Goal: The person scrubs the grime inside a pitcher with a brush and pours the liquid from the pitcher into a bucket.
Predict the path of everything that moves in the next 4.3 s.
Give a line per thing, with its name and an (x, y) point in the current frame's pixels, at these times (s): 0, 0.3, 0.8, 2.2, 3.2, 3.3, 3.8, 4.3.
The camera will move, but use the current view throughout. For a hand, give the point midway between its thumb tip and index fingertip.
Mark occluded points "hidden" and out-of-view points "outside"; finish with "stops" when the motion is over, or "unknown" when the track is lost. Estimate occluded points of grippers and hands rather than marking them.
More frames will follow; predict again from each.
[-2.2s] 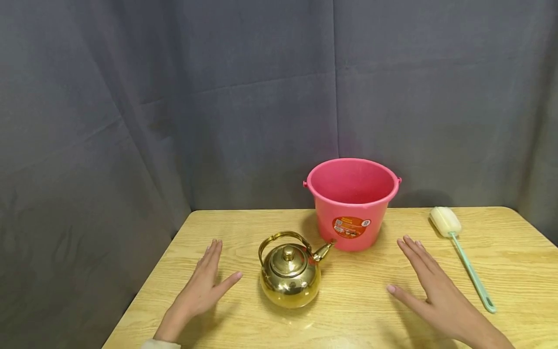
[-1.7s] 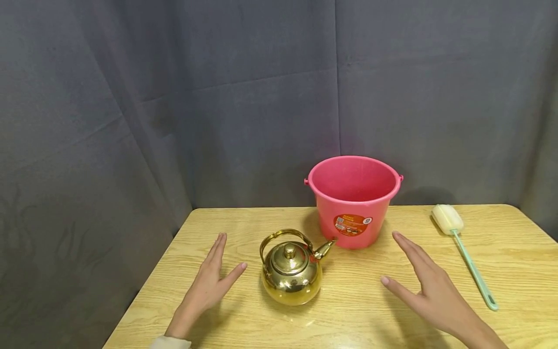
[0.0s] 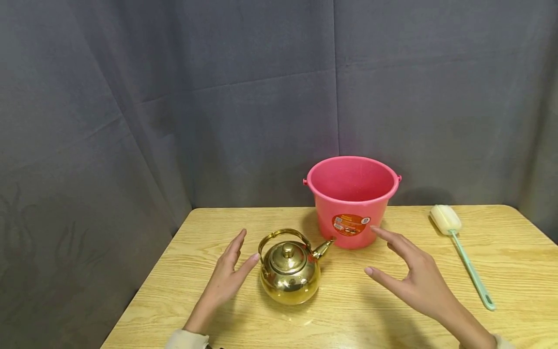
right hand: (364, 245) (356, 243) (350, 243) (321, 255) (309, 255) (308, 254) (305, 252) (300, 250)

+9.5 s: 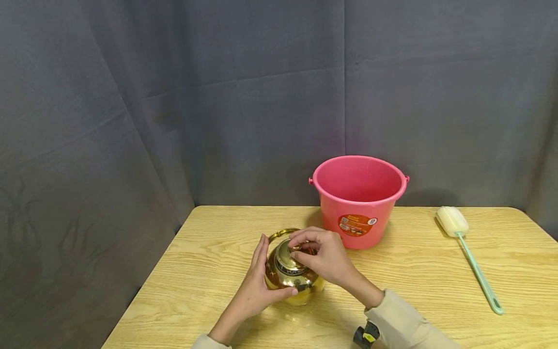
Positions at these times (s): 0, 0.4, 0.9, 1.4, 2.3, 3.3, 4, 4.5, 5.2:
gold teapot lid: (292, 255) (292, 255) (295, 256) (299, 257) (305, 258) (317, 259) (326, 260) (337, 258) (350, 257)
right hand: (292, 245) (292, 246) (295, 247) (299, 249) (306, 251) (318, 253) (325, 253) (335, 251) (348, 249)

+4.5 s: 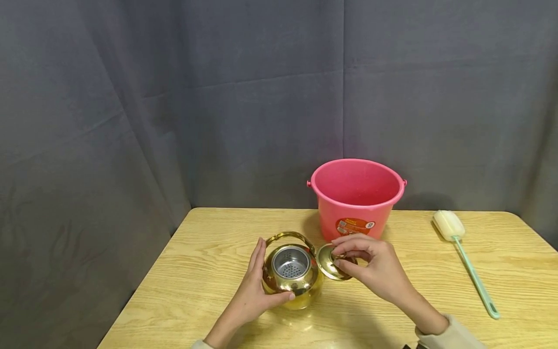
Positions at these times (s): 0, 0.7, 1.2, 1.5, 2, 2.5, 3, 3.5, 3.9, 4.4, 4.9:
gold teapot lid: (335, 262) (348, 261) (359, 262) (365, 262) (375, 262) (380, 262) (380, 265) (380, 265) (382, 266) (382, 268) (381, 271)
right hand: (333, 254) (346, 253) (356, 253) (362, 254) (370, 254) (374, 252) (374, 254) (374, 254) (376, 256) stops

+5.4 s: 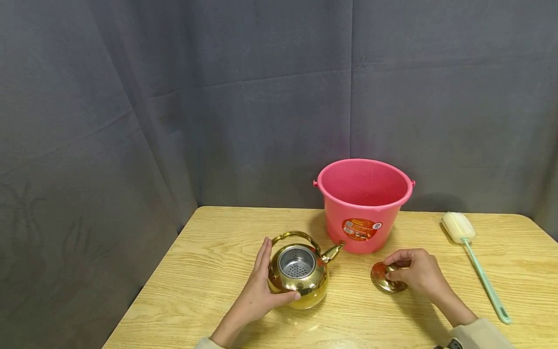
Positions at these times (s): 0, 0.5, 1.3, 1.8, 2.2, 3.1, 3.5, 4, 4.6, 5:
right hand: (380, 263) (378, 266) (378, 256) (374, 254) (368, 251) (351, 254) (343, 257) (331, 263) (324, 263) (315, 266)

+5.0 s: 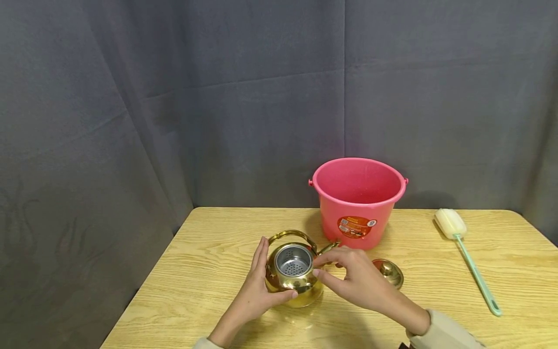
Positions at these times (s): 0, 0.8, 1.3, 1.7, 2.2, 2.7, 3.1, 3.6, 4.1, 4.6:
right hand: (312, 264) (296, 270) (295, 270) (294, 273) (290, 273) (291, 273) (291, 274) (290, 275) (290, 273) (291, 268)

